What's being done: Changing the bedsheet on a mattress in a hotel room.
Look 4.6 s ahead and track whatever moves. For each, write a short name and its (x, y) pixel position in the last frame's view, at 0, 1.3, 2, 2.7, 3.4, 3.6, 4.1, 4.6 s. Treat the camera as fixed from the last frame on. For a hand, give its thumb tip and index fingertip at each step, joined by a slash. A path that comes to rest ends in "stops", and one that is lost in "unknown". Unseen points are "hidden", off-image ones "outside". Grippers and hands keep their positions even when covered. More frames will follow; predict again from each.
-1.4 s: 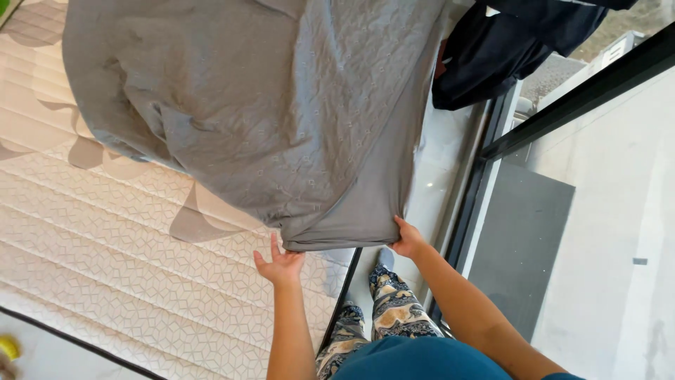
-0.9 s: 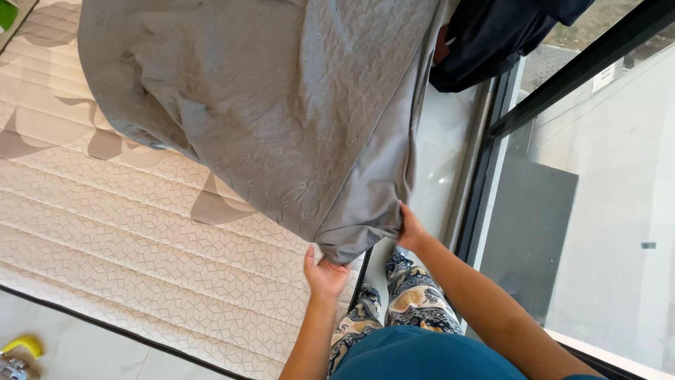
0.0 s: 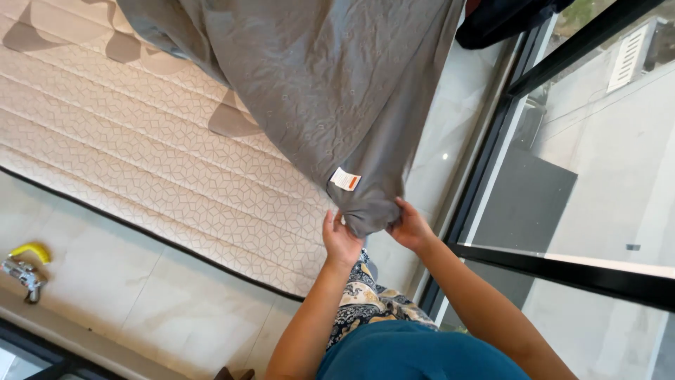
grey quilted fitted sheet: (332, 79) (244, 132) (236, 157) (246, 168) (264, 140) (269, 132) (272, 160) (276, 204)
left hand: (327, 212)/(344, 205) (241, 276)/(254, 271) (252, 221)/(277, 213) (218, 263)/(236, 255) (241, 267)/(251, 260) (267, 264)/(271, 267) (283, 275)/(280, 267) (270, 277)/(275, 274)
right hand: (395, 201)/(382, 201) (292, 257)/(283, 257) (330, 281)/(309, 274) (343, 281)/(336, 279) (347, 268)/(335, 261) (337, 274)/(332, 266) (343, 272)/(338, 261) (341, 272)/(341, 265)

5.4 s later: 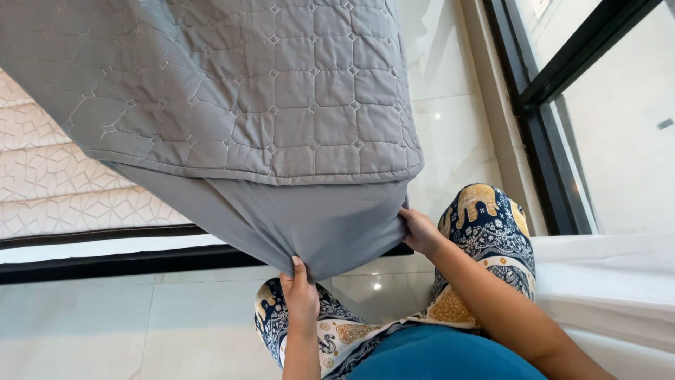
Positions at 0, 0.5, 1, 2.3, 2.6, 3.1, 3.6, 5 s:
grey quilted fitted sheet: (248, 106) (253, 137) (246, 137) (236, 130) (243, 114) (227, 93) (218, 55) (123, 41)
left hand: (295, 259)/(301, 248) (290, 272)/(298, 264) (259, 283)/(266, 277) (101, 272)/(123, 234) (154, 295)/(160, 289) (180, 259)/(199, 243) (213, 271)/(225, 263) outside
right hand: (398, 206)/(387, 208) (388, 227)/(390, 219) (367, 269)/(362, 249) (225, 248)/(191, 210) (216, 235)/(192, 200) (208, 198)/(194, 172) (202, 202)/(199, 155) (171, 198)/(203, 122)

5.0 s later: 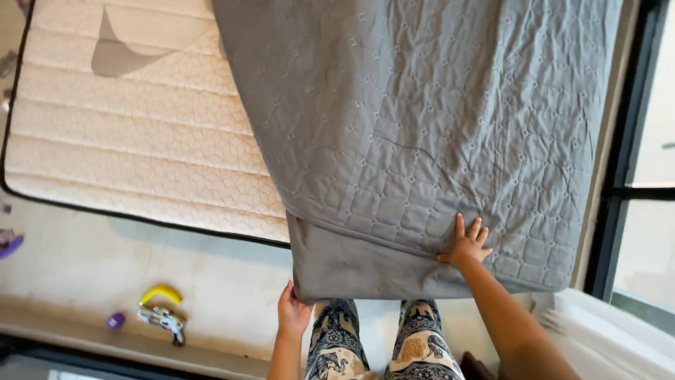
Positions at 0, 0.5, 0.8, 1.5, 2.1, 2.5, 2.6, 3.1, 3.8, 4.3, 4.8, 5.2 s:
grey quilted fitted sheet: (422, 142) (399, 120) (371, 124) (312, 139) (184, 155) (162, 159) (158, 157) (92, 176) (34, 167) (53, 107) (43, 81) outside
left hand: (290, 277)/(301, 269) (268, 227)/(284, 224) (264, 264)/(279, 267) (141, 179)/(172, 184) (77, 204)/(114, 214) outside/(70, 128) outside/(52, 132) outside/(29, 253) outside outside outside outside
right hand: (436, 260)/(460, 215) (351, 284)/(359, 258) (254, 316)/(263, 277) (270, 301)/(278, 293) (95, 286)/(107, 285) (117, 317)/(140, 312) (116, 316)/(138, 308) (64, 320)/(81, 307) (14, 306)/(26, 314) (37, 237)/(56, 232) (16, 243)/(10, 249) (23, 260)/(24, 257)

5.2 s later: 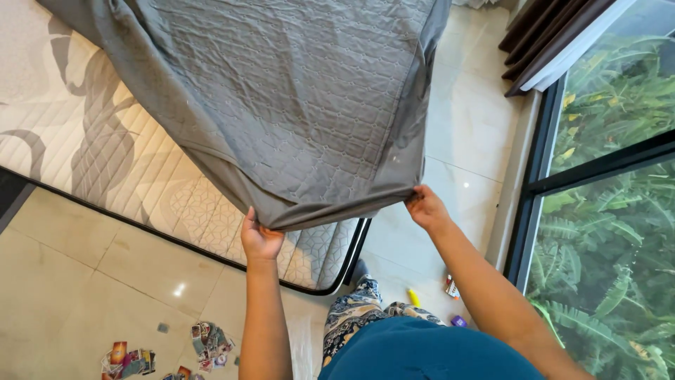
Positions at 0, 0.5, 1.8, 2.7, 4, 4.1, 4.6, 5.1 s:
grey quilted fitted sheet: (290, 100) (282, 128) (270, 172) (280, 211) (280, 188) (279, 185) (274, 191) (280, 213)
left hand: (248, 209)/(259, 198) (272, 258)/(281, 253) (256, 267)/(271, 257) (277, 288)/(287, 285) (291, 283)/(293, 276) (292, 281)/(293, 275) (294, 277)/(295, 270) (292, 281)/(299, 276)
right hand: (414, 189)/(412, 189) (401, 243)/(394, 242) (380, 236)/(360, 232) (355, 272)/(347, 275) (389, 226)/(379, 224) (382, 230)/(373, 229) (356, 250)/(348, 250) (348, 276)/(343, 275)

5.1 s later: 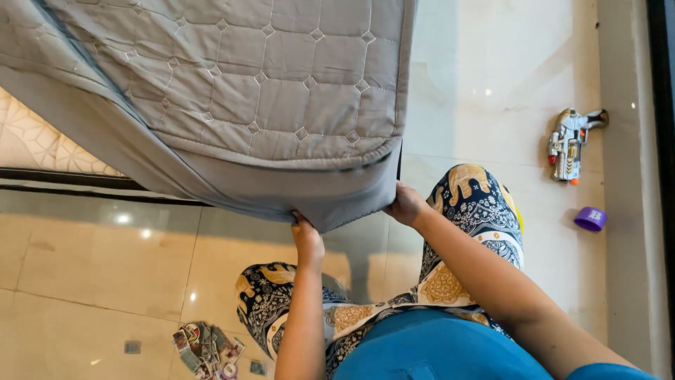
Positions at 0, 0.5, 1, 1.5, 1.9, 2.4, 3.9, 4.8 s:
grey quilted fitted sheet: (237, 90) (231, 82) (229, 70) (242, 65) (253, 53) (259, 56) (224, 67) (196, 58)
left hand: (295, 210)/(307, 201) (301, 211)/(313, 202) (299, 204)/(306, 199) (296, 223)/(313, 221) (271, 229)/(287, 213) (65, 191)/(91, 164) (170, 185)/(188, 166) (222, 190)/(236, 176)
right hand: (388, 180)/(380, 180) (383, 198)/(378, 198) (381, 194)/(374, 193) (427, 110)/(442, 79) (246, 108)/(237, 59) (245, 111)/(239, 64) (215, 151)/(226, 138) (233, 181)/(219, 162)

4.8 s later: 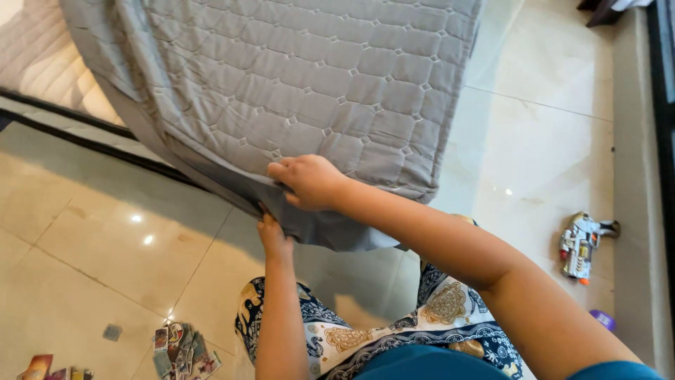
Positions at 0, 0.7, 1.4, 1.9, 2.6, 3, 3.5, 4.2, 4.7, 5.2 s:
grey quilted fitted sheet: (285, 100) (281, 93) (289, 108) (297, 115) (285, 133) (295, 141) (337, 103) (322, 109) (291, 45) outside
left hand: (263, 204)/(276, 197) (348, 237)/(346, 227) (337, 238)/(337, 231) (334, 233)/(331, 226) (331, 241)/(331, 237) (316, 230)/(326, 230) (219, 203)/(217, 194) (244, 222)/(256, 226) (194, 244)/(216, 243) outside/(33, 72)
right hand: (286, 194)/(281, 177) (389, 201)/(397, 197) (409, 211)/(411, 205) (422, 190)/(406, 190) (408, 202)/(406, 214) (402, 238)/(397, 225) (306, 133)/(298, 105) (259, 131)/(259, 94) (248, 145)/(266, 98) (252, 141)/(271, 99)

